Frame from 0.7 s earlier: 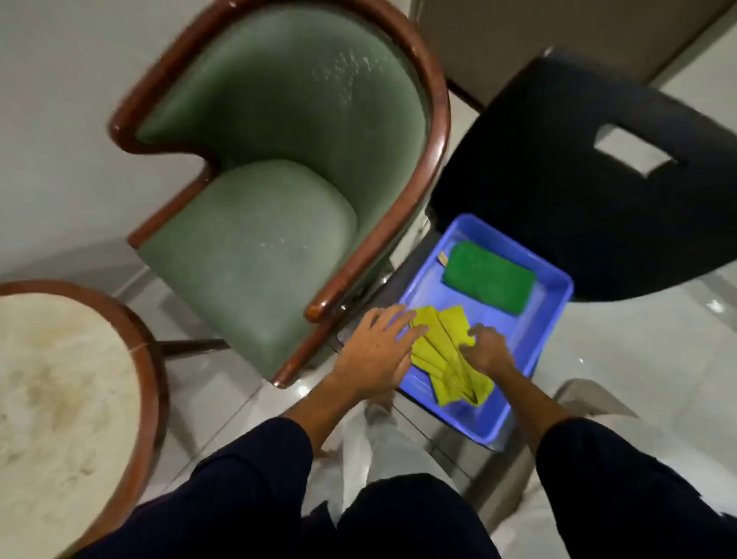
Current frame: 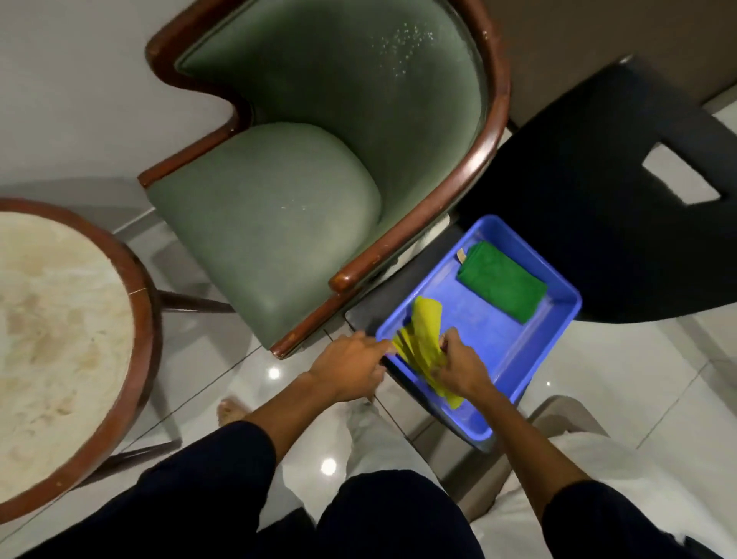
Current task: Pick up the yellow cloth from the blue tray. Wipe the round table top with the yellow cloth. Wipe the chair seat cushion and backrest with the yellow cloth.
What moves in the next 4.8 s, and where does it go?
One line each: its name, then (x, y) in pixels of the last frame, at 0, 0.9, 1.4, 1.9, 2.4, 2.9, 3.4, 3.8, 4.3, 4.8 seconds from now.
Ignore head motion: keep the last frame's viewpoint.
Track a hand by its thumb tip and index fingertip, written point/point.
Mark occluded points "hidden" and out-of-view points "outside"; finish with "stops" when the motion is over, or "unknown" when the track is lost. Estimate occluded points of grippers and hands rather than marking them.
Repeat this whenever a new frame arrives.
yellow cloth: (427, 349) (84, 344) (85, 255) (98, 347) (142, 334) (293, 250) (350, 218) (257, 191) (341, 260) (236, 269)
left hand: (375, 364)/(389, 335) (32, 339)/(26, 327) (20, 351)/outside (19, 340)/(19, 333) (129, 329)/(107, 308) (220, 219)/(216, 209) (199, 188)/(198, 170) (185, 171)/(199, 164) (211, 205)/(210, 181) (231, 192)/(239, 181)
right hand: (431, 369)/(433, 344) (100, 311)/(120, 282) (44, 269)/(70, 235) (94, 371)/(60, 339) (181, 333)/(187, 317) (274, 233)/(310, 225) (338, 204)/(363, 199) (229, 191)/(243, 174) (335, 245)/(354, 239) (255, 273)/(279, 265)

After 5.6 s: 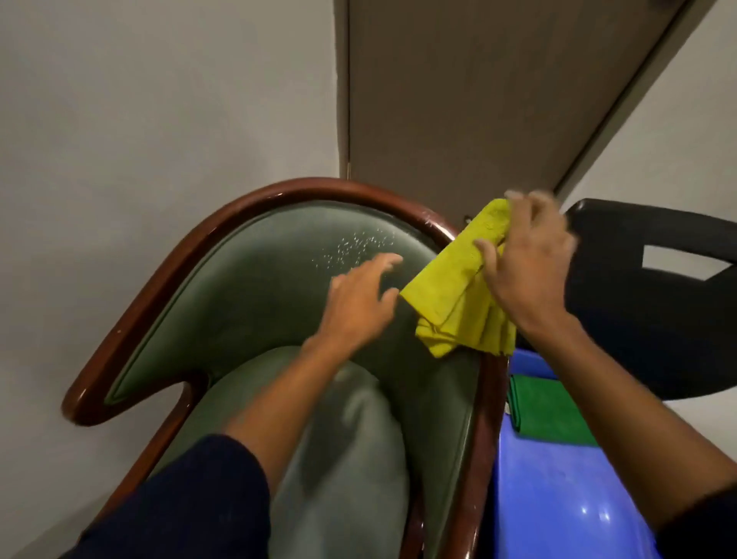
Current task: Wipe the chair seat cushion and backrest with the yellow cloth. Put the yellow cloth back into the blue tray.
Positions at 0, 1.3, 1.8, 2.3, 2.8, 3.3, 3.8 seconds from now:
yellow cloth: (466, 286) (430, 262) (255, 251) (253, 296) (449, 324) outside (583, 549)
left hand: (387, 289)/(388, 260) (208, 279)/(193, 235) (208, 277)/(192, 237) (207, 284)/(183, 238) (219, 307)/(197, 262) (367, 545)/outside outside/(570, 516)
right hand: (462, 255)/(498, 215) (404, 298)/(409, 251) (244, 300)/(226, 266) (292, 331)/(268, 327) (437, 391)/(429, 355) outside outside

